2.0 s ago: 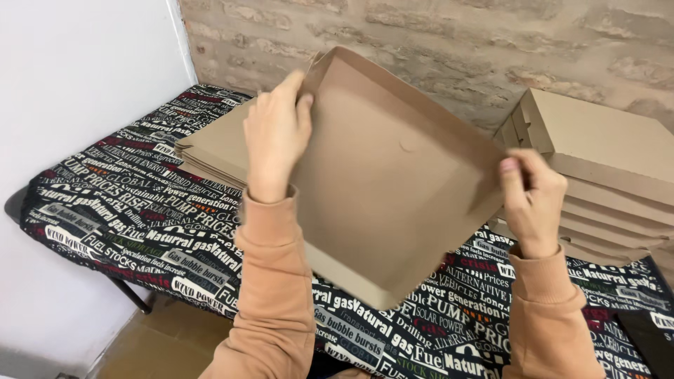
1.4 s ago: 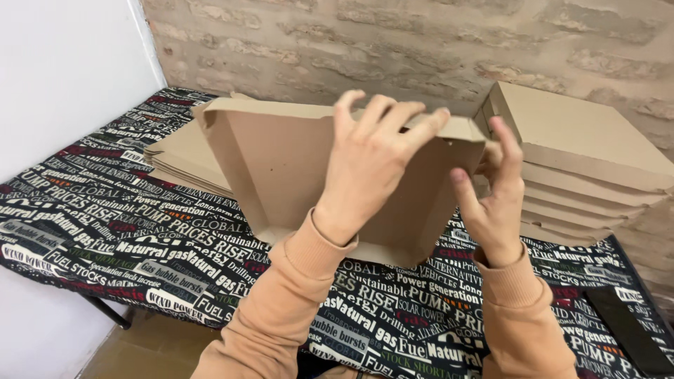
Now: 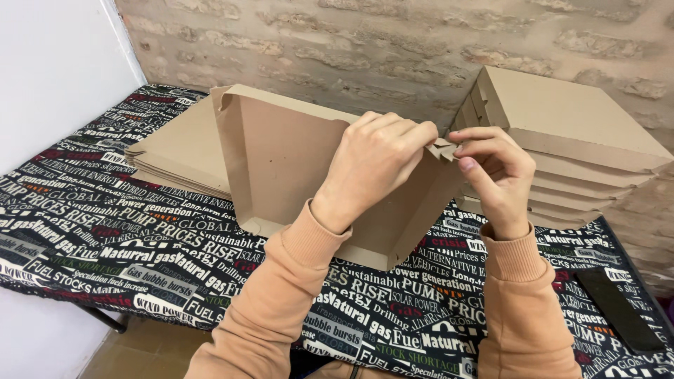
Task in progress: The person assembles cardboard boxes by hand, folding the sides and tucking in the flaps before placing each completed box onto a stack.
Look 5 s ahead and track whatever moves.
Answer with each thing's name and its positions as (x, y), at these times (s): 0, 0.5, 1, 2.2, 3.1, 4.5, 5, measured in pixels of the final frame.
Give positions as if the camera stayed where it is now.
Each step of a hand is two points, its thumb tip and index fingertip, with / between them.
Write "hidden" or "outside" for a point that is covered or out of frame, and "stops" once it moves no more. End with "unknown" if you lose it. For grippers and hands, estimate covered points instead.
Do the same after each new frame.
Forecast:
brown cardboard box tray: (316, 174) (314, 175) (312, 172) (320, 183) (317, 182) (317, 157) (321, 162)
left hand: (418, 138)/(424, 142) (421, 153)/(422, 150) (426, 161)/(425, 158) (408, 129)/(427, 113) (429, 152)/(440, 142) (393, 135)/(418, 124) (415, 135)/(426, 135)
right hand: (459, 156)/(457, 155) (450, 152)/(469, 154) (434, 173)/(453, 158) (448, 154)/(476, 114) (446, 157)/(457, 143) (452, 148)/(457, 131) (452, 149)/(456, 146)

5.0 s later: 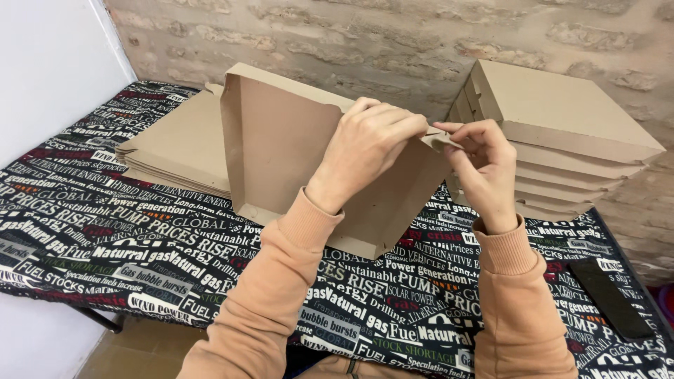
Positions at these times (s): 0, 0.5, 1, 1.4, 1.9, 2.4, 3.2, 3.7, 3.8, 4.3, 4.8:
brown cardboard box tray: (316, 158) (301, 161) (326, 177) (288, 185) (362, 179) (379, 177) (385, 181) (458, 221) stops
brown cardboard box lid: (184, 135) (184, 135) (184, 135) (184, 135) (184, 135) (184, 135) (200, 140) (294, 223) (307, 218) (352, 176) (328, 171)
left hand: (410, 129)/(422, 129) (420, 141)/(425, 137) (319, 86)/(319, 87) (205, 99)/(203, 104) (249, 189)/(244, 179) (257, 192)/(252, 183) (252, 155)/(249, 165) (361, 283)/(364, 289) (365, 291)/(367, 290) (397, 284)/(378, 262) (418, 113)/(428, 101)
right hand: (447, 143)/(451, 140) (429, 151)/(440, 136) (434, 154)/(446, 119) (349, 253)/(349, 232) (401, 234)/(402, 229) (414, 226)/(407, 213) (399, 234)/(391, 221) (384, 171)/(385, 156) (391, 174)/(397, 156) (422, 149)/(424, 138) (446, 148)/(449, 126)

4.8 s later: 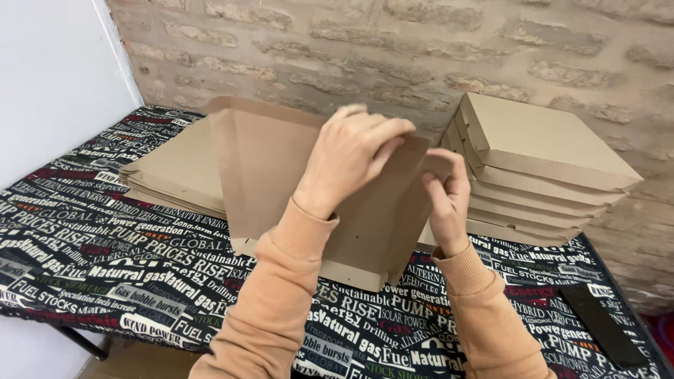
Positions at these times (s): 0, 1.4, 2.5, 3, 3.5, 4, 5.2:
brown cardboard box lid: (311, 189) (326, 205) (309, 199) (307, 203) (303, 206) (336, 212) (337, 186)
left hand: (401, 140)/(410, 129) (287, 125)/(257, 59) (396, 159)/(414, 156) (403, 163)/(410, 163) (407, 179)/(412, 177) (340, 157)/(353, 121) (327, 113)/(367, 93)
right hand: (430, 172)/(431, 152) (443, 172)/(434, 156) (449, 168)/(446, 161) (440, 177)/(436, 171) (427, 183)/(438, 176) (441, 170)/(430, 162) (425, 176)/(418, 162)

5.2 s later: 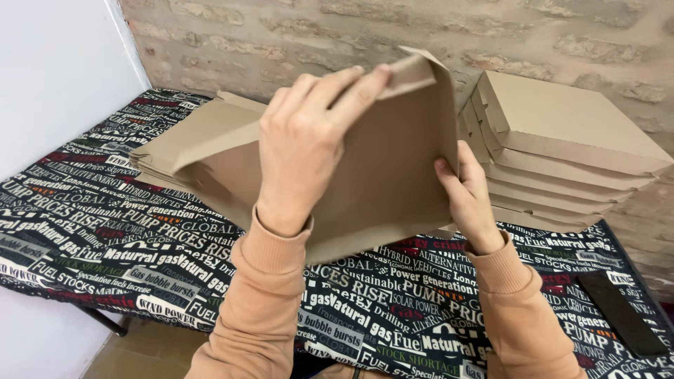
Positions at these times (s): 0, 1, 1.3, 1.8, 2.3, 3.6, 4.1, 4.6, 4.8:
brown cardboard box lid: (353, 168) (328, 181) (327, 182) (374, 190) (326, 153) (324, 179) (350, 185) (354, 174) (373, 156)
left hand: (338, 92)/(383, 68) (415, 145)/(417, 139) (421, 155)/(426, 141) (396, 126)/(394, 91) (277, 81)/(302, 48) (416, 159)/(435, 147) (358, 149)/(370, 122) (247, 120)/(257, 86) (255, 116)/(264, 83)
right hand: (440, 160)/(433, 144) (475, 160)/(466, 150) (457, 161)/(468, 139) (473, 147)/(463, 132) (435, 166)/(431, 175) (442, 169)/(452, 128) (450, 175)/(449, 145) (477, 170)/(469, 143) (509, 174)/(506, 139)

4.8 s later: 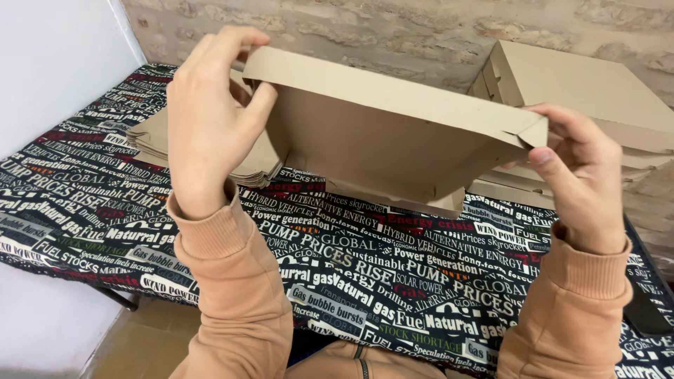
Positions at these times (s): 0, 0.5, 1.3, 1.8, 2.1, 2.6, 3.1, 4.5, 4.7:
brown cardboard box tray: (432, 204) (432, 204) (432, 204) (432, 204) (391, 178) (377, 102) (508, 78) (575, 89) (519, 69)
brown cardboard box lid: (384, 132) (421, 124) (400, 137) (396, 143) (396, 143) (381, 82) (491, 54) (581, 66) (526, 50)
left hand: (258, 87)/(267, 50) (342, 100)/(348, 75) (338, 172)/(343, 142) (337, 169)/(340, 153) (353, 153)/(336, 137) (324, 98)/(311, 77) (403, 104)/(439, 83) (243, 165)/(238, 155) (263, 184)/(258, 173)
right hand: (531, 150)/(529, 112) (523, 140)/(526, 111) (462, 178)/(459, 155) (444, 193)/(443, 180) (439, 182)/(451, 167) (439, 155)/(457, 119) (472, 105)/(501, 89) (579, 133)/(636, 102) (544, 123)/(561, 126)

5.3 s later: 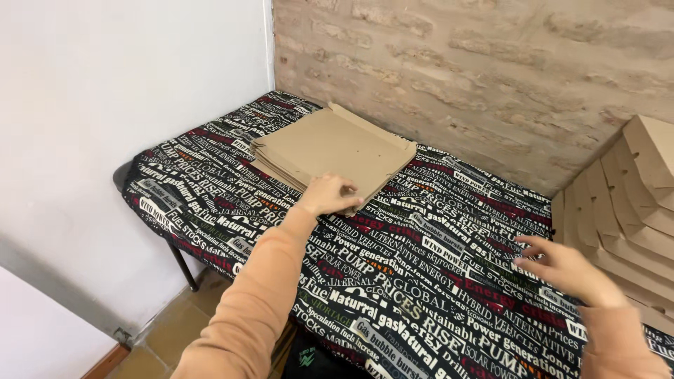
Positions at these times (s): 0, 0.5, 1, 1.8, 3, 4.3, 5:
brown cardboard box blank: (335, 151) (337, 147) (340, 144) (461, 212) (464, 221) (444, 208) (478, 198)
left hand: (364, 201)/(357, 189) (362, 191)/(358, 191) (364, 176)/(364, 175) (521, 213)/(537, 181) (545, 178)/(567, 174) (551, 213)/(565, 205) (418, 101)/(433, 82)
right hand: (516, 263)/(514, 238) (472, 262)/(474, 245) (465, 256)/(469, 227) (553, 214)/(558, 198) (617, 199)/(604, 180) (557, 228)/(576, 199) (606, 219)/(590, 216)

